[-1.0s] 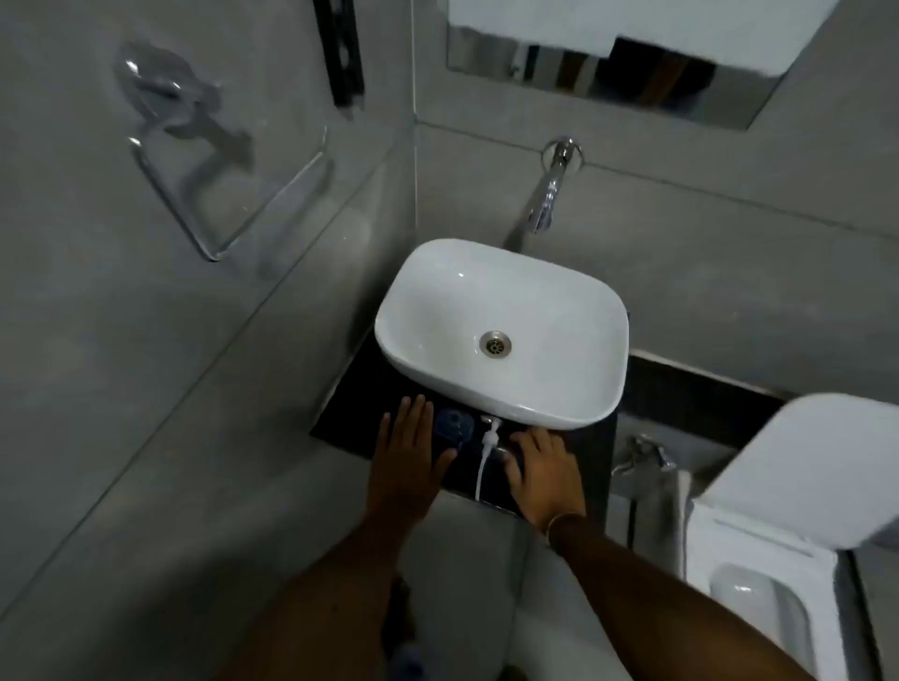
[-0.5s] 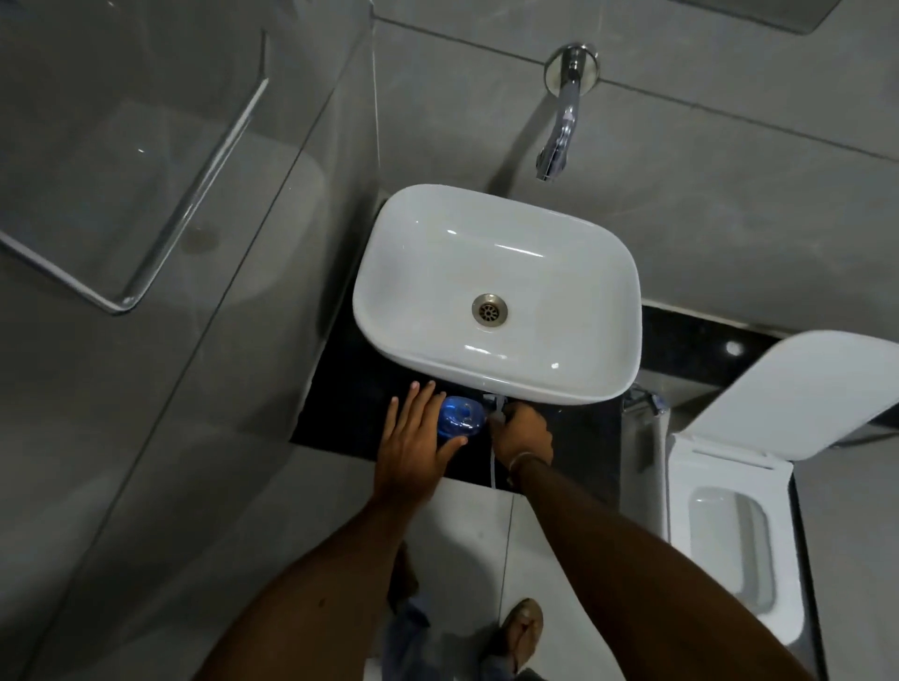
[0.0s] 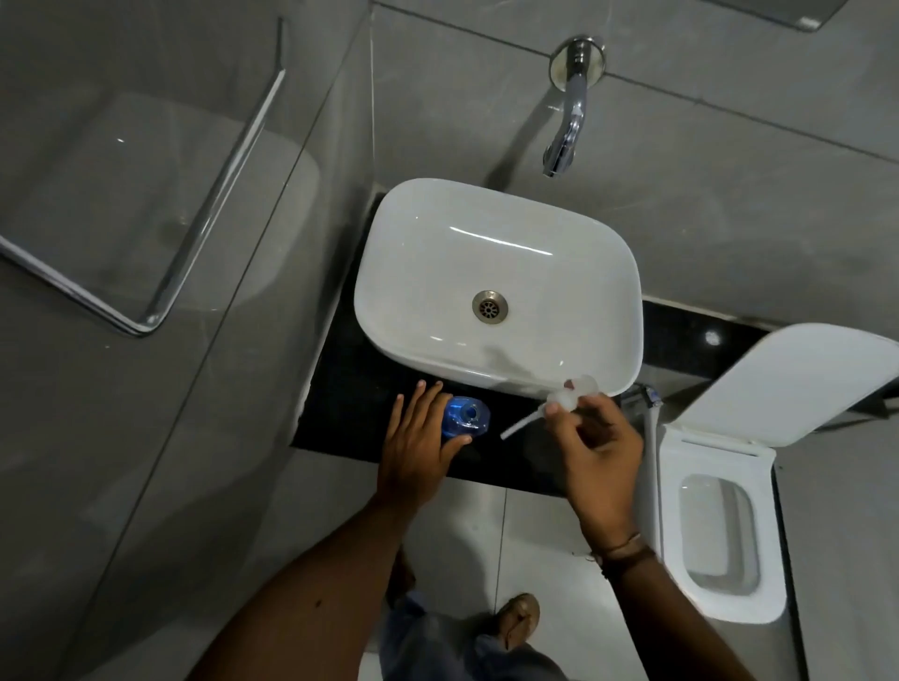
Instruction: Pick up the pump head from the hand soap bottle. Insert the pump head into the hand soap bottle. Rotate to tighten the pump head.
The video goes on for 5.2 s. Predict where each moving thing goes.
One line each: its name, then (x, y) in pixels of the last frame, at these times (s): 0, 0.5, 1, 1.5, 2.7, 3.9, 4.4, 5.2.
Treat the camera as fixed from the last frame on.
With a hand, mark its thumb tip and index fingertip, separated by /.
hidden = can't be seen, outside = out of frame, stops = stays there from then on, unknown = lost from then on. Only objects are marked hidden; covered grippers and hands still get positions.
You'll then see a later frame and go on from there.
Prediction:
white soap pump head with tube: (563, 400) (498, 395) (474, 410) (475, 409) (474, 411) (474, 412) (474, 411) (360, 382)
blue hand soap bottle: (465, 417) (464, 418) (461, 418) (465, 418) (464, 419) (463, 417) (462, 418) (359, 392)
left hand: (466, 432)/(443, 394) (465, 433)/(443, 394) (461, 429)/(442, 393) (454, 428)/(443, 393) (464, 427)/(442, 394) (462, 433)/(442, 395) (464, 432)/(445, 394) (360, 408)/(337, 379)
right hand: (552, 407)/(559, 406) (491, 405)/(498, 386) (469, 422)/(468, 402) (454, 438)/(474, 412) (466, 446)/(481, 384) (476, 451)/(480, 390) (479, 445)/(481, 401) (371, 418)/(373, 374)

